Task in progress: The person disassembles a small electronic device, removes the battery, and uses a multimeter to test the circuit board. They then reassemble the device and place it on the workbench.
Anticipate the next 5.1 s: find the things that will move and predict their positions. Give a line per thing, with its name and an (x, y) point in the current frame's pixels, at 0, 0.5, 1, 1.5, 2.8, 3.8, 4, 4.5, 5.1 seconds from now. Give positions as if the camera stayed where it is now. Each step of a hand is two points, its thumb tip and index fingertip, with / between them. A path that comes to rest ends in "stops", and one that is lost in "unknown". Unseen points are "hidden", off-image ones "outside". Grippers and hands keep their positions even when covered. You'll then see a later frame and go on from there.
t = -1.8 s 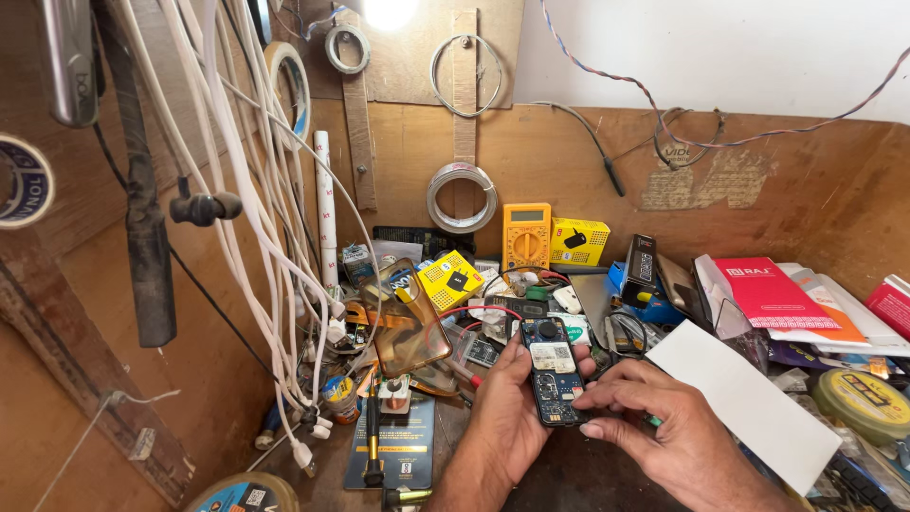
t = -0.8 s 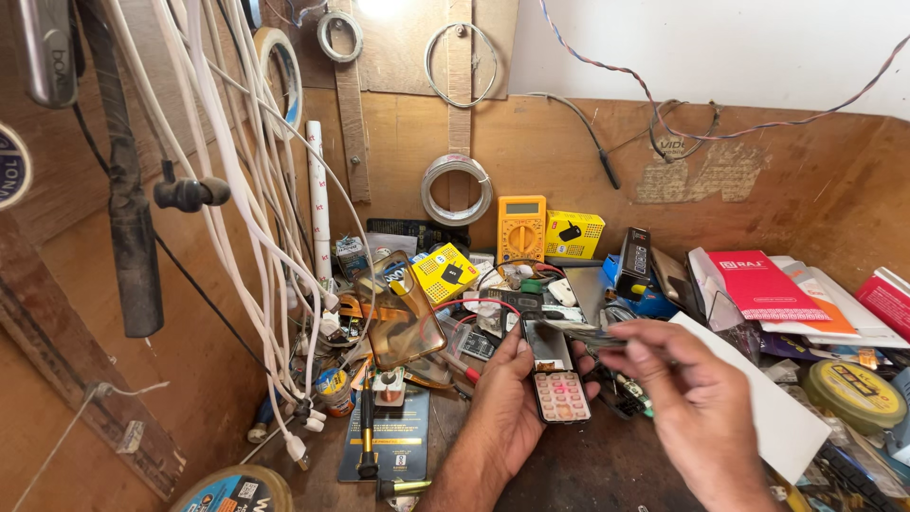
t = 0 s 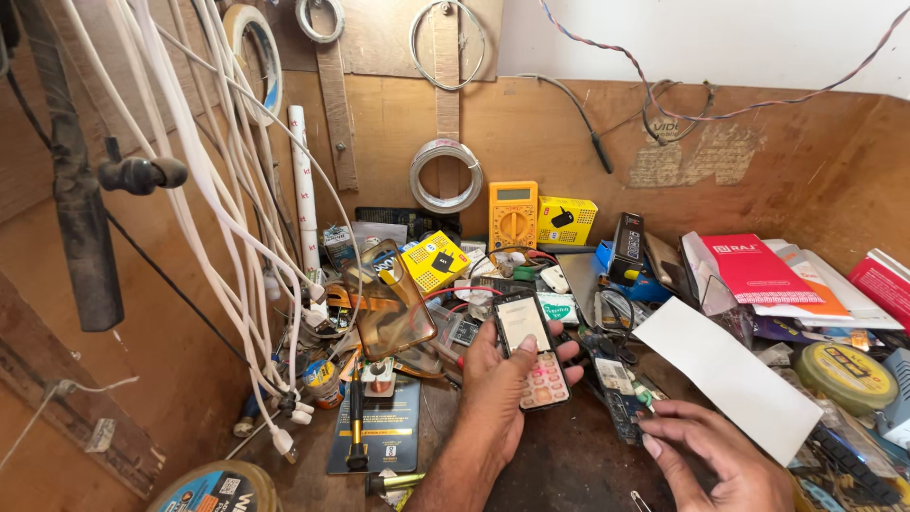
black phone front housing: (530, 351) (530, 350) (543, 351) (549, 350) (539, 342) (586, 319) (587, 319) (589, 319) (567, 304)
blue phone circuit board: (616, 391) (621, 429) stops
small phone LCD screen: (522, 326) (521, 326) (536, 327) (539, 324) (618, 376) hidden hidden hidden hidden
pinkish rubber phone keypad: (542, 381) (543, 380) (556, 382) (558, 376) (551, 374) (592, 352) (587, 352) (592, 352) (571, 338)
left hand: (533, 337)/(534, 312) (532, 334)/(533, 312) (563, 364)/(544, 312) (506, 319)/(543, 307) (512, 319)/(535, 304) (564, 348)/(572, 345) (566, 348)/(571, 337) (576, 363)/(574, 345) (557, 343)/(555, 329)
right hand: (647, 441)/(649, 426) (584, 428)/(627, 389) (599, 424)/(607, 395) (570, 417)/(585, 372) (607, 401)/(627, 387) (628, 356)/(610, 358) (624, 364)/(609, 357) (622, 355)/(609, 349) (596, 340)/(586, 330)

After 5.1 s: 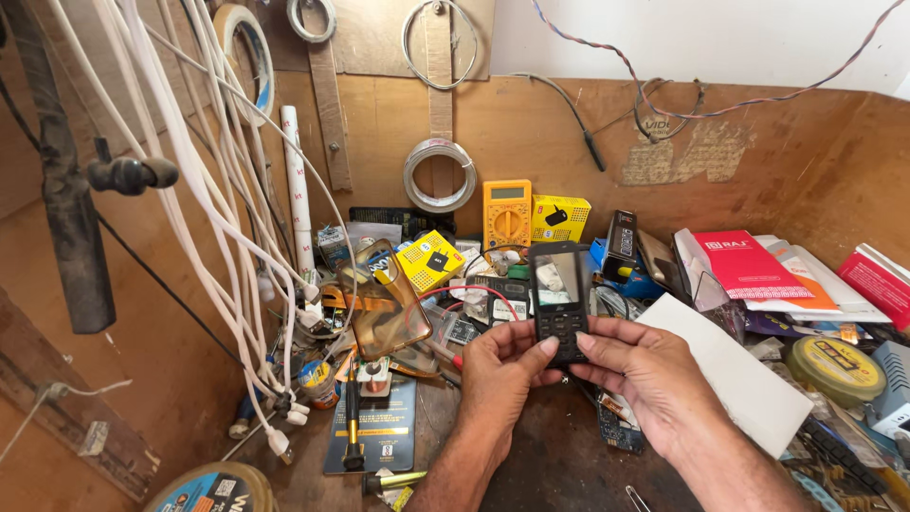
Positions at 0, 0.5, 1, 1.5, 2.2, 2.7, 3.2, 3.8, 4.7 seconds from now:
black phone front housing: (560, 303) (538, 321) (534, 323) (528, 321) (556, 328) (558, 329) (538, 328) (536, 328) (544, 325)
pinkish rubber phone keypad: (564, 336) (564, 336) (564, 336) (561, 333) (574, 372) (573, 380) (608, 334) (561, 353) (564, 355)
left hand: (551, 341)/(548, 328) (540, 320)/(548, 307) (527, 326)/(538, 307) (523, 325)/(534, 306) (550, 332)/(558, 330) (553, 337)/(560, 337) (525, 326)/(534, 326) (527, 330)/(530, 321) (547, 333)/(546, 329)
right hand: (589, 338)/(579, 328) (569, 362)/(566, 334) (566, 367)/(573, 319) (612, 348)/(618, 312) (573, 390)/(572, 338) (573, 396)/(575, 348) (615, 336)/(607, 320) (572, 350)/(577, 345) (573, 348)/(571, 348)

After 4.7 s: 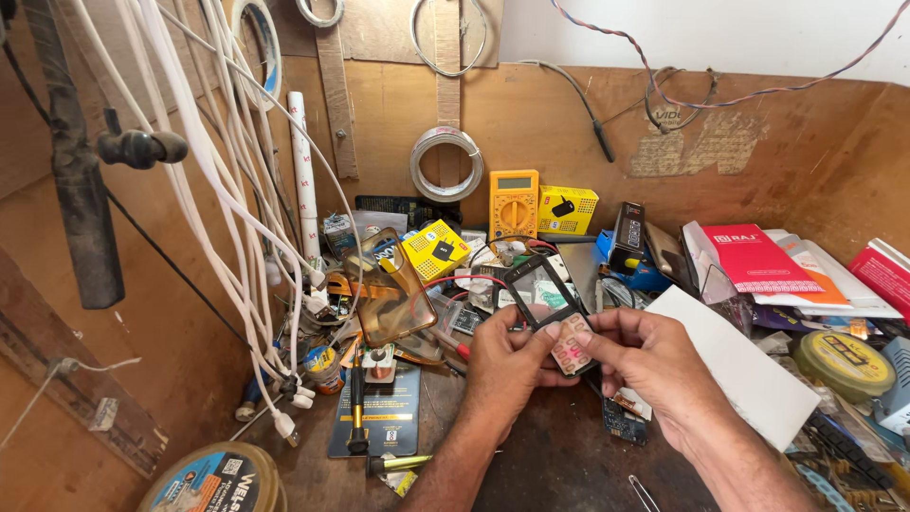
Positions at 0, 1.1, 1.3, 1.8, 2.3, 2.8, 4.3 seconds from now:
black phone front housing: (552, 314) (561, 313) (564, 315) (563, 321) (549, 311) (537, 301) (533, 339)
small phone LCD screen: (633, 402) (633, 402) (633, 402) (633, 402) hidden hidden (651, 345)
pinkish rubber phone keypad: (572, 344) (573, 343) (574, 346) (580, 352) (570, 335) hidden (539, 368)
left hand: (555, 322)/(554, 318) (566, 336)/(572, 331) (566, 336)/(570, 335) (534, 302)/(565, 301) (525, 300)/(549, 288) (517, 297)/(545, 284) (513, 306)/(543, 304)
right hand: (581, 337)/(579, 338) (572, 342)/(570, 340) (588, 331)/(578, 331) (587, 333)/(578, 328) (598, 345)/(603, 314) (560, 370)/(557, 319) (666, 357)/(669, 332)

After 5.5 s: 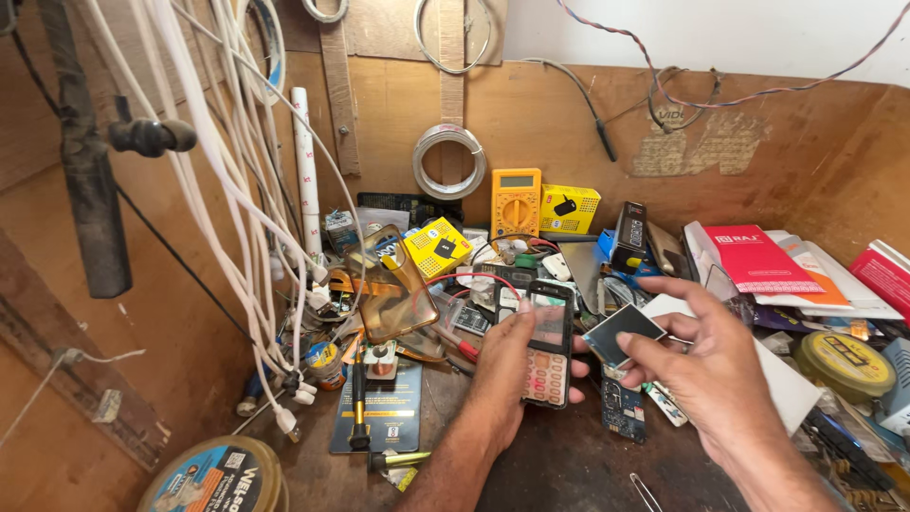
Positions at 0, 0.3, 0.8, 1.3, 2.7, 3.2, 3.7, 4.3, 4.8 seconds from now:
black phone front housing: (547, 344) (544, 344) (549, 349) (551, 351) (569, 355) (547, 336) stops
blue phone circuit board: (621, 401) (621, 401) (621, 401) (621, 401) (621, 401) (621, 401) (633, 364) (644, 353) (593, 350)
small phone LCD screen: (623, 336) (609, 310) (590, 313) (561, 322) (570, 330) (543, 313) stops
pinkish rubber phone keypad: (545, 377) (546, 376) (546, 379) (545, 380) (568, 386) (553, 366) stops
left hand: (524, 305)/(562, 314) (542, 325)/(551, 312) (517, 305)/(569, 316) (522, 308)/(565, 319) (564, 333)/(587, 319) (541, 324)/(551, 306) (539, 326)/(548, 308) (543, 323)/(555, 308) (487, 296)/(545, 300)
right hand: (622, 339)/(633, 288) (607, 342)/(611, 297) (604, 314)/(586, 303) (574, 310)/(577, 304) (574, 316)/(579, 305) (634, 339)/(648, 350) (594, 391)/(653, 367) (626, 375)/(668, 367) (570, 377)/(604, 351)

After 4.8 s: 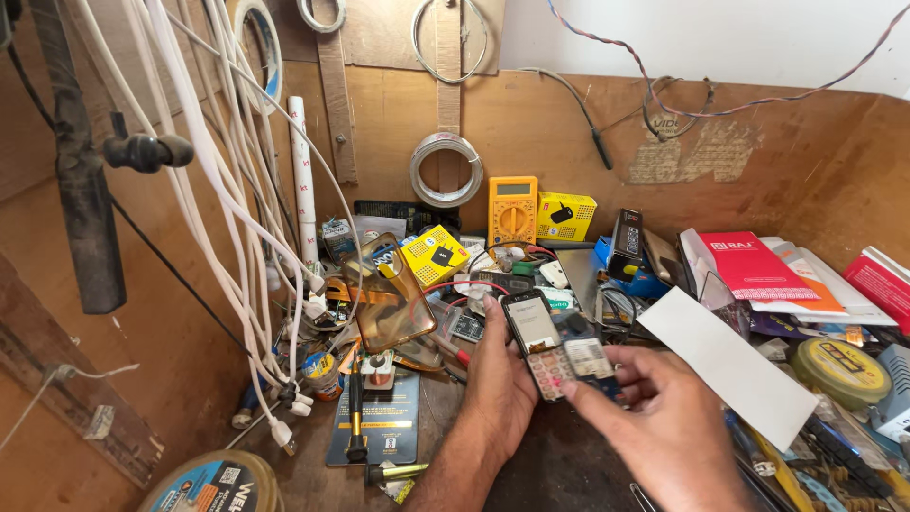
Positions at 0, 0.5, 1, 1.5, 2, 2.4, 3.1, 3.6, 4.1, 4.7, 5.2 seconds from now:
black phone front housing: (540, 346) (546, 347) (546, 347) (547, 345) (553, 346) (549, 347) (548, 362) (554, 355) (498, 332) (494, 324) (532, 340)
blue phone circuit board: (587, 361) (549, 346) (546, 346) (547, 344) (559, 344) (554, 345) (554, 359) (563, 351) (510, 324) (508, 309) (545, 320)
black phone inner frame: hidden hidden hidden hidden hidden hidden hidden hidden (593, 371) (575, 399) (580, 390)
left hand: (483, 303)/(541, 306) (485, 301)/(556, 308) (486, 308)/(519, 290) (492, 309)/(524, 291) (508, 321)/(528, 294) (520, 330)/(526, 293) (554, 334)/(525, 299) (565, 336)/(565, 318) (501, 315)/(497, 294) (479, 307)/(491, 286) (530, 321)/(531, 302)
right hand: (567, 384)/(600, 357) (537, 372)/(574, 327) (532, 368)/(567, 328) (535, 367)/(566, 332) (542, 364)/(573, 332) (538, 372)/(566, 332) (583, 387)/(569, 405) (582, 387)/(571, 400) (668, 411)/(667, 418) (572, 426)/(583, 414) (600, 385)/(605, 380)

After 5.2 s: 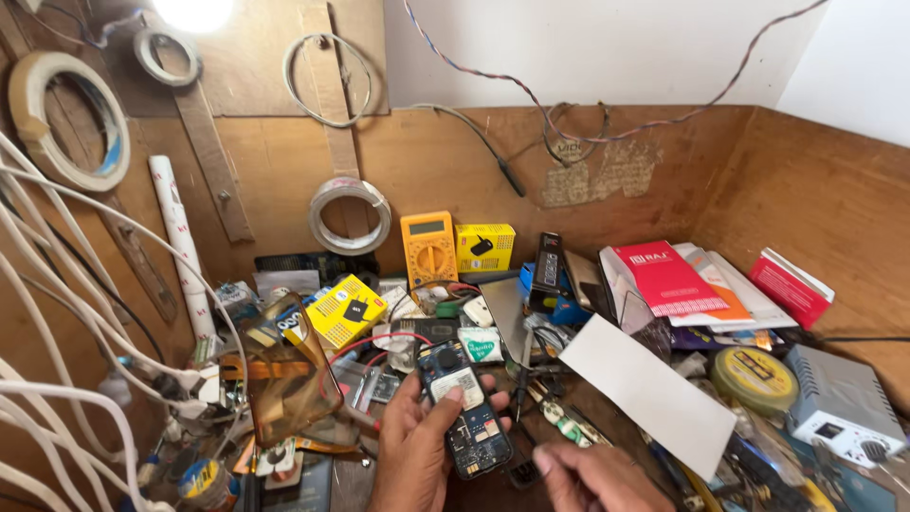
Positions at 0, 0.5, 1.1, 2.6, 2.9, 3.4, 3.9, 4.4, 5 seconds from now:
black phone front housing: (464, 410) (476, 435) (445, 429) (406, 420) (415, 422) (380, 400) (490, 429) (526, 446) (594, 412)
blue phone circuit board: (464, 408) (476, 433) (445, 428) (406, 418) (415, 421) (380, 398) (490, 427) (526, 445) (594, 410)
white paper sheet: (650, 394) (635, 387) (680, 342) (687, 364) stops
white and green cleaning brush: (572, 425) (572, 425) (572, 425) (620, 452) (615, 458) (641, 475) hidden hidden hidden
red test lead with clip: (381, 337) (381, 337) (381, 337) (381, 337) (398, 367) (438, 440) (338, 426) (338, 426) (463, 436)
left hand: (458, 390)/(460, 363) (468, 416)/(484, 389) (437, 407)/(454, 383) (388, 393)/(414, 372) (402, 396)/(424, 373) (366, 379)/(373, 349) (478, 414)/(481, 380) (521, 439)/(533, 412) (380, 374)/(390, 354)
right hand: (542, 447)/(547, 438) (637, 442)/(662, 393) (714, 378)/(719, 364) (630, 469)/(631, 444) (638, 482)/(639, 463) outside/(515, 477) (544, 453)/(554, 426) (547, 450)/(552, 427) (607, 419)/(610, 417)

